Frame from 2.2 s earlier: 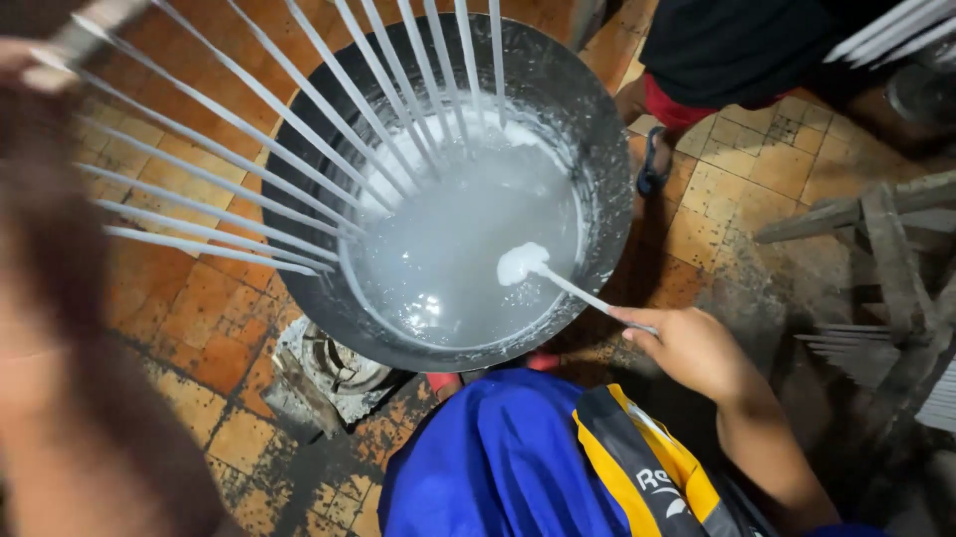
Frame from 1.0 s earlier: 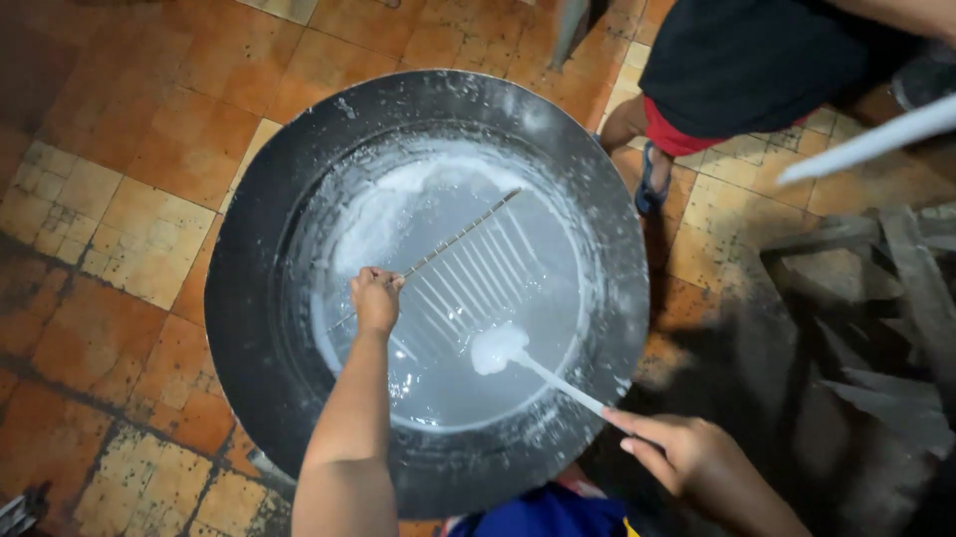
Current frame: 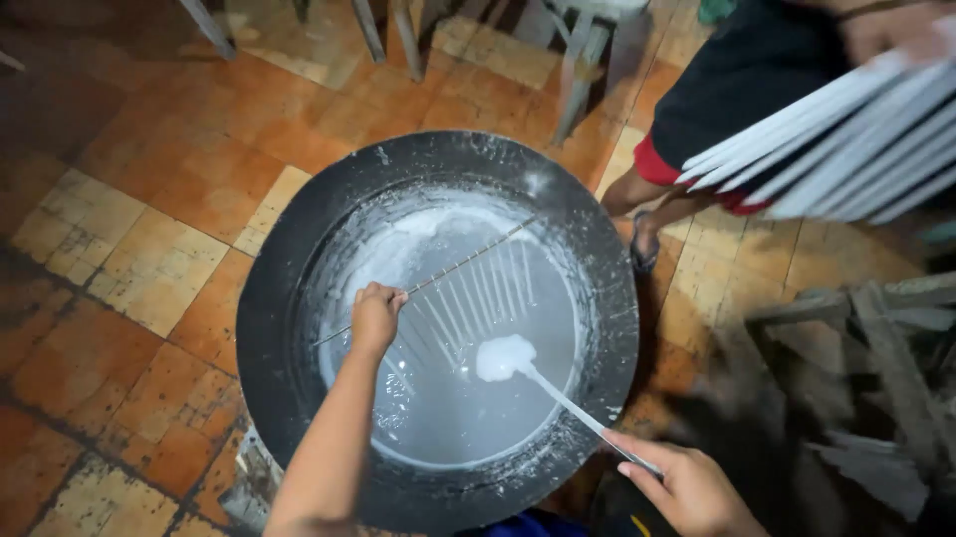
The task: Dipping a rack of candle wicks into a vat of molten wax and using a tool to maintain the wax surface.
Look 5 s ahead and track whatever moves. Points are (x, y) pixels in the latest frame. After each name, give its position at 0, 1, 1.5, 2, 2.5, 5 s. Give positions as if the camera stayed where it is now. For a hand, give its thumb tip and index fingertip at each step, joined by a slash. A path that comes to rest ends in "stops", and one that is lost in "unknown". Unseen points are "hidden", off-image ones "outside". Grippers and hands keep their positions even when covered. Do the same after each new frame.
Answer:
wooden stick with hanging white candles: (436, 280) (280, 108) (246, 119) (375, 234) (443, 304) (308, 193)
wax-coated metal ladle: (550, 391) (575, 405) (574, 408) (611, 398) (609, 393) (556, 322)
left hand: (403, 294)/(404, 298) (187, 121)/(181, 124) (138, 128)/(129, 128) (305, 267)/(296, 264) (410, 319)/(409, 323) (177, 197)/(133, 228)
right hand: (625, 469)/(605, 433) (650, 496)/(632, 452) (647, 497)/(631, 450) (685, 500)/(681, 469) (684, 483)/(694, 479) (574, 317)/(575, 314)

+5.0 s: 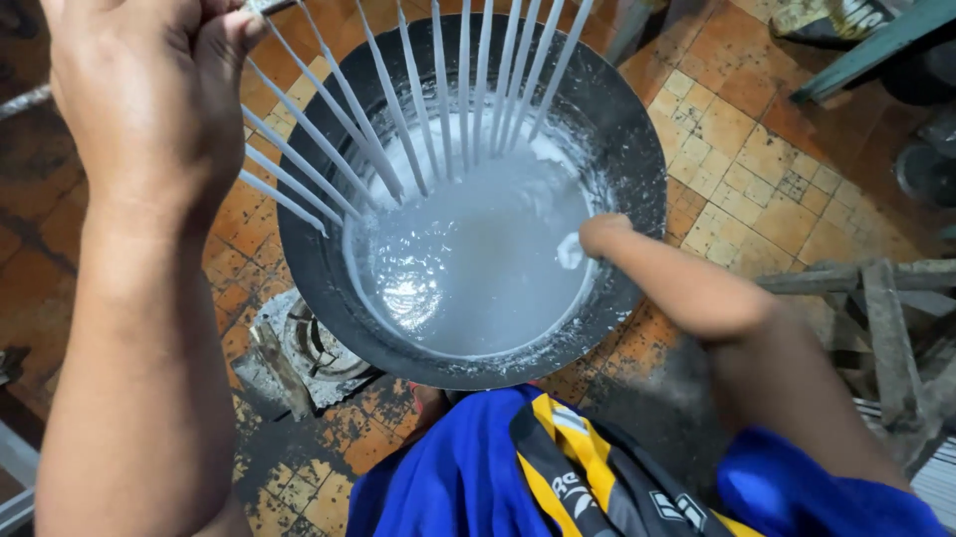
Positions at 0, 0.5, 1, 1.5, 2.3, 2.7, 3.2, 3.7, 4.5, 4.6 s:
wooden stick with hanging white candles: (381, 37) (373, 59) (365, 80) (385, 85) (500, 212) (473, 209) (465, 206) (465, 181) outside outside
wax-coated metal ladle: (575, 248) (521, 201) (501, 297) (446, 277) (567, 325) (555, 312) (549, 306) (555, 297) (588, 283) (599, 284)
right hand: (594, 244)/(594, 243) (571, 226)/(556, 220) (538, 296)/(534, 303) (491, 300)/(483, 292) (634, 375)/(632, 367) (623, 366)/(605, 347) (618, 359)/(600, 337) (628, 360)/(607, 335) (622, 375)/(606, 351) (625, 374)/(607, 350)

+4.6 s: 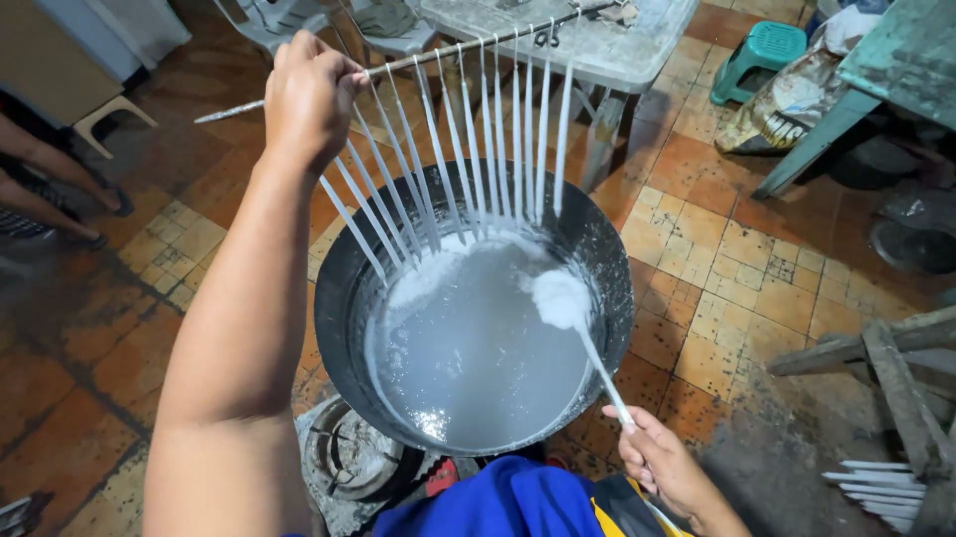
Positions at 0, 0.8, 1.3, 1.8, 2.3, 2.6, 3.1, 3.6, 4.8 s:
wooden stick with hanging white candles: (406, 82) (378, 59) (389, 148) (420, 236) (431, 237) (429, 234) (425, 225) (416, 225) (424, 231)
wax-coated metal ladle: (587, 346) (595, 342) (627, 248) (574, 140) (576, 143) (575, 151) (580, 143) (580, 142) (586, 133)
left hand: (363, 77)/(360, 84) (296, 41)/(302, 50) (330, 150)/(321, 151) (355, 231)/(348, 231) (376, 228)/(376, 196) (543, 238)/(538, 236) (556, 244)/(556, 241) (531, 238)/(531, 234) (491, 225)/(492, 213)
right hand: (626, 428)/(607, 409) (622, 424)/(606, 402) (661, 299)/(632, 292) (620, 184)/(604, 238) (610, 194)/(603, 256) (607, 200)/(596, 261) (610, 195)/(595, 257) (611, 192)/(596, 255) (624, 182)/(613, 247)

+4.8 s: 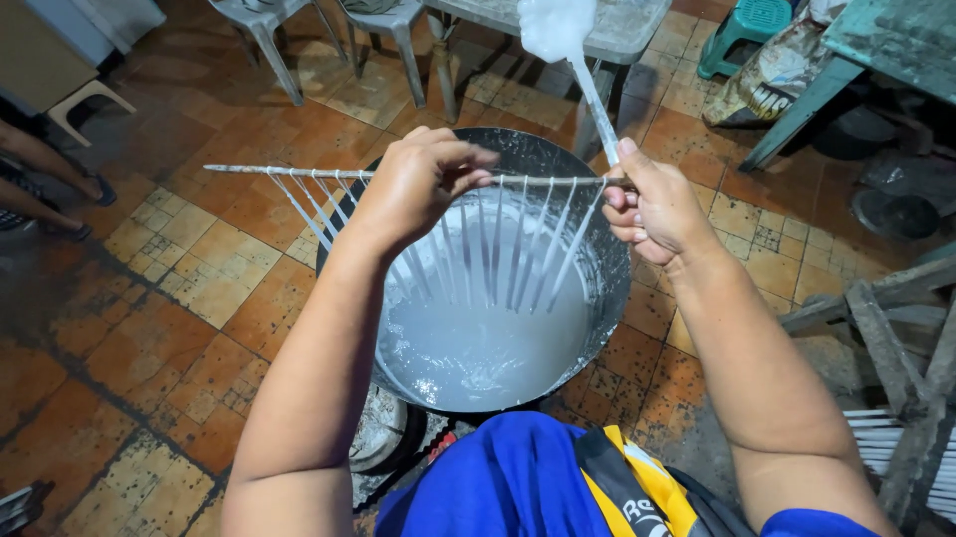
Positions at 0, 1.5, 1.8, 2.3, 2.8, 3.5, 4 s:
wooden stick with hanging white candles: (426, 188) (466, 119) (466, 128) (460, 126) (458, 132) (434, 136) (439, 156)
wax-coated metal ladle: (586, 84) (643, 23) (647, 24) (654, 23) (647, 22) (638, 29) (633, 51)
left hand: (494, 178)/(494, 167) (402, 227)/(399, 185) (430, 196)/(412, 133) (445, 268)/(433, 226) (482, 288)/(490, 273) (505, 288)/(507, 241) (366, 238)/(363, 246)
right hand: (623, 132)/(613, 199) (680, 82)/(677, 119) (687, 84)/(681, 124) (695, 78)/(686, 118) (686, 89)/(680, 129) (677, 79)/(667, 139) (664, 89)/(663, 134)

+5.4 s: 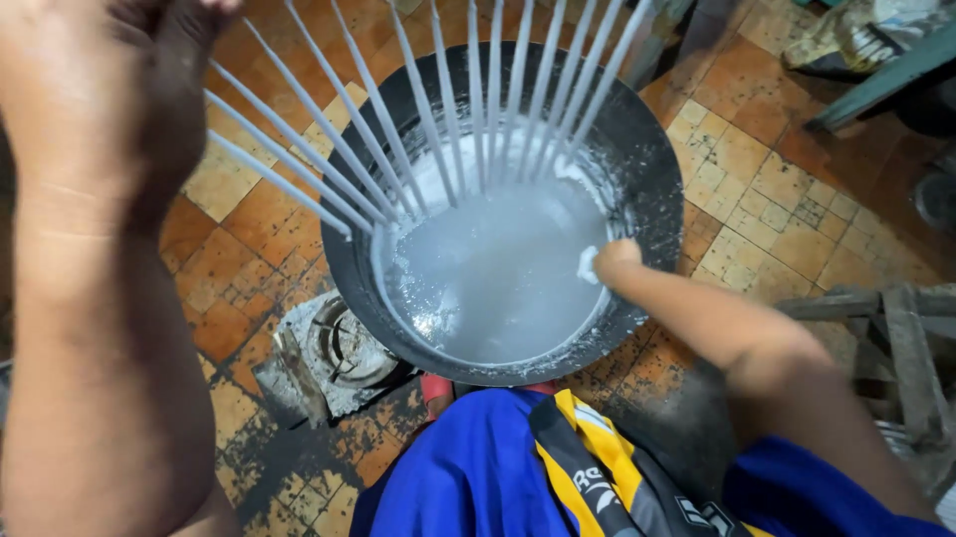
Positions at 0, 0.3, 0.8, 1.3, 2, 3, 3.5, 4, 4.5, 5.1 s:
wooden stick with hanging white candles: (403, 37) (390, 51) (440, 67) (515, 158) (503, 219) (500, 188) (495, 100) (484, 56) (462, 101) (511, 64)
wax-coated metal ladle: (592, 264) (565, 277) (506, 308) (560, 317) (559, 319) (563, 312) (562, 312) (529, 343) (541, 391) outside
left hand: outside (282, 41)/(274, 46) (351, 44)/(337, 71) (455, 162)/(444, 163) (460, 226)/(456, 225) (458, 189)/(457, 197) (438, 100)/(434, 105) (407, 43)/(399, 43) (394, 78)/(394, 81) (398, 45)/(423, 41)
right hand: (606, 268)/(607, 269) (543, 284)/(538, 291) (566, 320)/(544, 317) (621, 346)/(607, 336) (617, 349)/(612, 342) (628, 343)/(611, 323) (629, 356)/(617, 326) (579, 424)/(579, 388) (513, 500)/(535, 475) outside

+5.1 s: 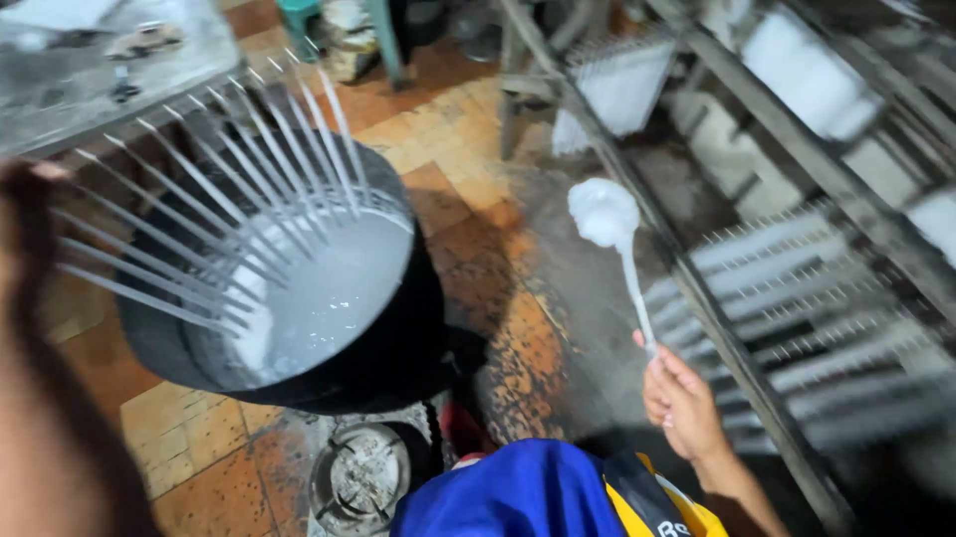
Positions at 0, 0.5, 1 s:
wooden stick with hanging white candles: (142, 142) (325, 229) (599, 362)
wax-coated metal ladle: (629, 272) outside outside
right hand: (652, 364)/(641, 336) outside/(914, 531) outside

